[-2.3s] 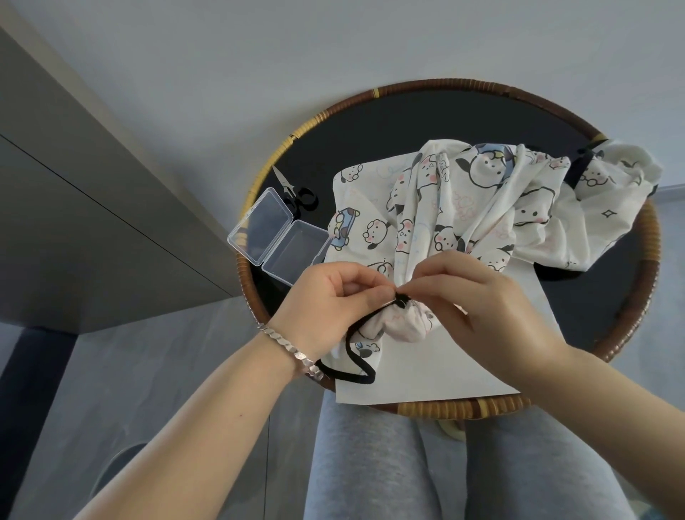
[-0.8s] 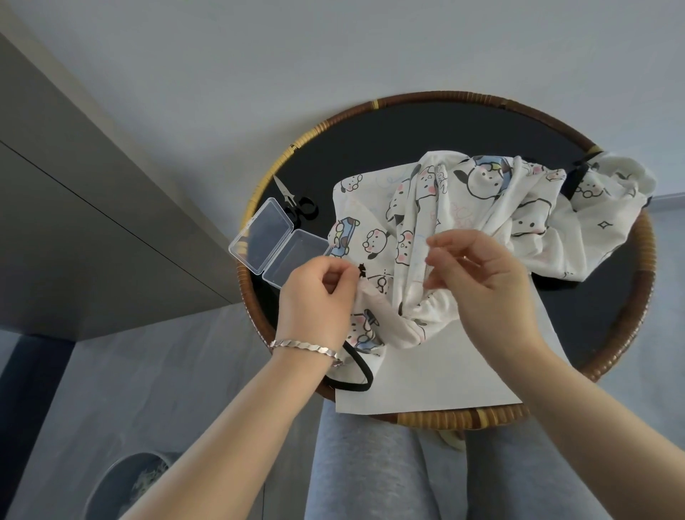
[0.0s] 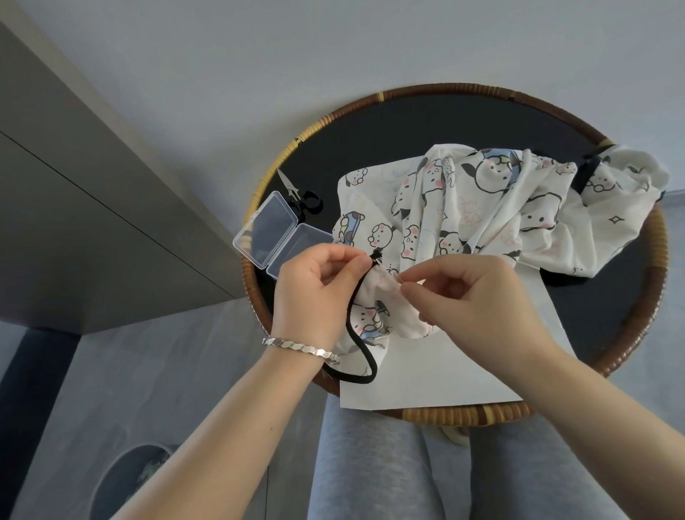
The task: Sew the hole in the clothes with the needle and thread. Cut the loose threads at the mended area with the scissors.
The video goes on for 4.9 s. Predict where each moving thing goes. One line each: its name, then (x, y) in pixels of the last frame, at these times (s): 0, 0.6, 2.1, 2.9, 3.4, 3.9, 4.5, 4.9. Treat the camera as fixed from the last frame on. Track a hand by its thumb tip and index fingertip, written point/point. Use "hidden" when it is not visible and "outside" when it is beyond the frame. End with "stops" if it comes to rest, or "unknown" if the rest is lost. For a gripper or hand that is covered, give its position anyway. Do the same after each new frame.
white cartoon-print garment with black trim: (462, 218) (464, 219) (465, 219) (465, 195) (449, 253) (419, 274) (456, 253) (470, 225)
black-handled scissors: (296, 196) (296, 196) (296, 196) (296, 196) (296, 196) (299, 190) (408, 193) (474, 317)
thin sewing needle: (393, 277) (393, 281) (399, 286) (442, 202) hidden hidden hidden hidden
piece of white thread: (385, 269) (387, 274) hidden (422, 256) (345, 263) (354, 269) (366, 276) (375, 282)
left hand: (368, 255)/(372, 252) (369, 262)/(377, 256) (401, 294)/(402, 291) (379, 287)/(388, 286) (356, 271)/(366, 263) (340, 272)/(351, 258) (361, 252)/(373, 255) (382, 295)/(387, 262)
right hand: (399, 284)/(393, 288) (398, 289)/(392, 296) (397, 284)/(391, 290) (433, 213)/(431, 213) (349, 178)/(339, 171) (302, 206)/(316, 197) (409, 231)/(416, 242) (451, 341)/(506, 358)

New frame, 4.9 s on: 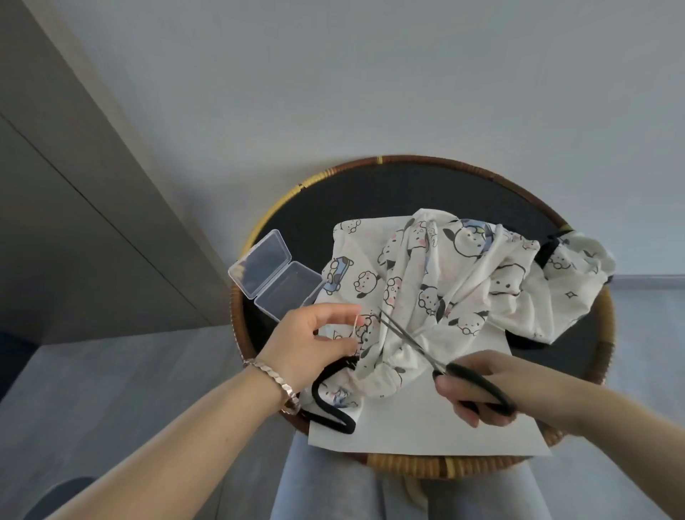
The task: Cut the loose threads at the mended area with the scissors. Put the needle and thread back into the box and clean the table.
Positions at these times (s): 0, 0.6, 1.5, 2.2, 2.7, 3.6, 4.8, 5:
black-handled scissors: (439, 367) (434, 377) (448, 317) (421, 311) stops
clear plastic hinged box: (276, 280) (276, 280) (276, 280) (276, 280) (276, 280) (276, 280) (288, 291) (286, 287)
thin sewing needle: hidden hidden hidden (352, 308) (356, 328) (345, 327) hidden hidden
piece of white thread: (355, 325) (363, 340) hidden (347, 319) (353, 340) (343, 334) (280, 291) (271, 285)
left hand: (360, 338)/(368, 308) (365, 361)/(385, 319) (346, 326)/(353, 289) (348, 326)/(355, 316) (357, 330)/(361, 340) (345, 332)/(348, 340) (260, 272)/(259, 283) (268, 292)/(263, 300)
right hand: (417, 386)/(465, 410) (419, 406)/(457, 411) (435, 326)/(477, 349) (354, 288)/(342, 304) (354, 307)/(344, 321) (345, 314)/(340, 333) (302, 276)/(313, 299) (304, 273)/(303, 301)

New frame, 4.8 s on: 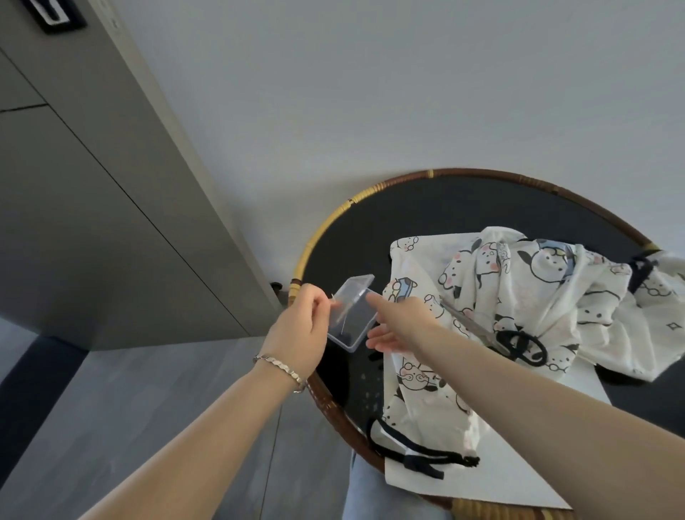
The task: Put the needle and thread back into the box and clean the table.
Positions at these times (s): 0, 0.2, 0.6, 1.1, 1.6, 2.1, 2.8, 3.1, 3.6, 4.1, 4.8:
piece of white thread: (348, 314) (338, 308) (332, 310) (153, 453) hidden hidden hidden hidden hidden hidden hidden
left hand: (329, 296)/(329, 307) (335, 316)/(331, 324) (331, 316)/(328, 326) (130, 470)/(147, 472) outside (127, 475)/(145, 458) (498, 462)/(489, 414) (464, 415)/(458, 395) (451, 412)/(441, 410) (438, 411)/(449, 410) (471, 399)/(484, 390)
right hand: (366, 297)/(375, 320) (367, 294)/(367, 324) (353, 310)/(365, 320) (206, 416)/(223, 420) (143, 498)/(165, 500) (175, 460)/(197, 459) (487, 371)/(489, 388) (482, 392)/(481, 407) (451, 397)/(447, 401) (447, 411)/(457, 408) (481, 385)/(481, 409)

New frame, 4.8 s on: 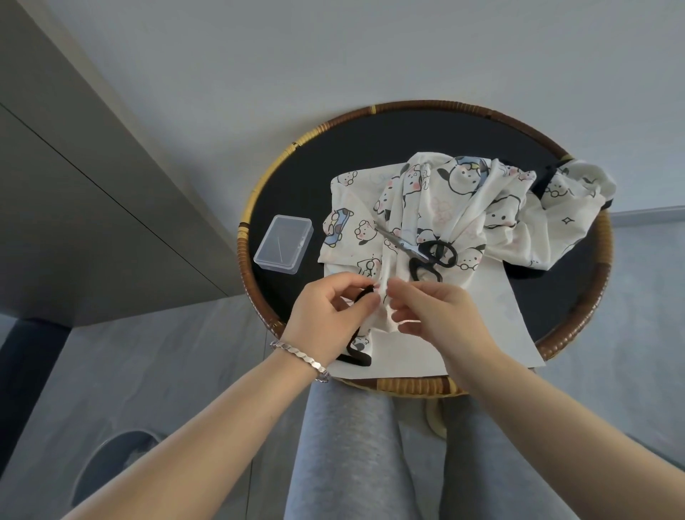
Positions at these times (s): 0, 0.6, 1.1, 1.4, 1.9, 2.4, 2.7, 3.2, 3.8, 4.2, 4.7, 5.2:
left hand: (379, 292)/(385, 280) (381, 292)/(384, 290) (371, 287)/(375, 290) (356, 287)/(369, 302) (373, 281)/(377, 287) (384, 293)/(386, 295) (379, 290)/(387, 303) (381, 291)/(380, 298) (387, 305)/(396, 310) (384, 302)/(392, 309) (376, 297)/(383, 305) (374, 298)/(380, 307)
right hand: (384, 277)/(384, 297) (374, 286)/(372, 292) (375, 285)/(369, 293) (377, 275)/(367, 285) (365, 302)/(363, 304) (376, 294)/(373, 294) (375, 299)/(387, 281) (377, 299)/(373, 314) (374, 315)/(384, 308) (387, 296)/(389, 304) (423, 270)/(405, 274) (390, 323)/(384, 327)

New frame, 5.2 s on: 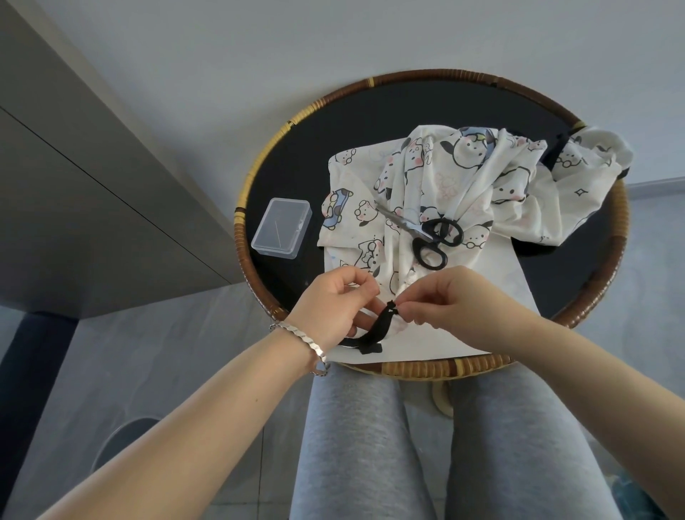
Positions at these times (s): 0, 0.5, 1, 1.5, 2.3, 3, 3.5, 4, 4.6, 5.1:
left hand: (377, 280)/(383, 289) (385, 274)/(389, 284) (395, 271)/(399, 278) (404, 285)/(407, 285) (402, 280)/(404, 289) (402, 280)/(406, 288) (400, 283)/(403, 295) (404, 286)/(404, 295) (382, 283)/(388, 287) (375, 276)/(382, 281)
right hand: (394, 306)/(387, 311) (390, 275)/(387, 279) (382, 298)/(381, 306) (395, 278)/(390, 274) (397, 285)/(397, 297) (398, 275)/(401, 263) (398, 283)/(390, 287) (400, 294)/(398, 280) (405, 269)/(393, 278) (404, 271)/(409, 259)

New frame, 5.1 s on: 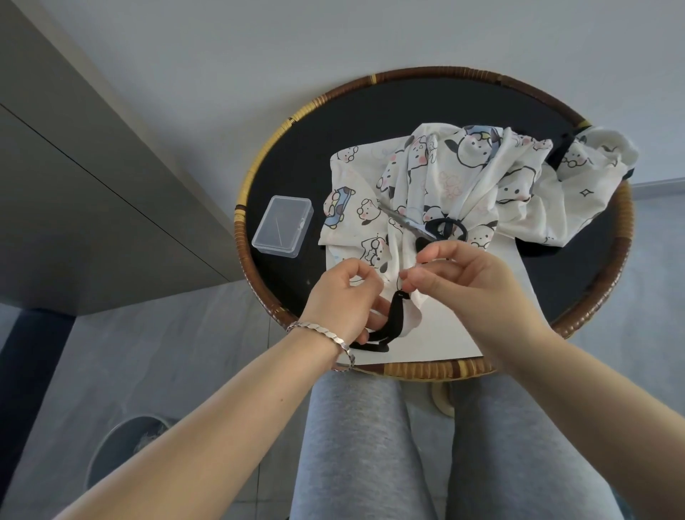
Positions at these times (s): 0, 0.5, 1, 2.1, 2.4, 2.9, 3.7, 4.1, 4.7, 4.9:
black-handled scissors: (423, 232) (423, 232) (423, 232) (423, 232) (423, 232) (425, 233) (432, 305) (408, 323) (404, 316) (406, 315)
left hand: (379, 276)/(386, 281) (398, 260)/(408, 262) (419, 275)/(434, 290) (379, 272)/(384, 305) (421, 291)/(417, 302) (394, 263)/(399, 272) (374, 261)/(377, 267) (364, 259)/(367, 264) (376, 265)/(377, 271) (375, 266)/(376, 271)
right hand: (410, 271)/(415, 260) (410, 269)/(415, 257) (412, 251)/(425, 245) (397, 305)/(412, 294) (394, 316)/(421, 290) (435, 231)/(434, 225) (429, 294)/(440, 363) (401, 318)/(420, 385) (400, 303)/(409, 367) (400, 301)/(414, 363)

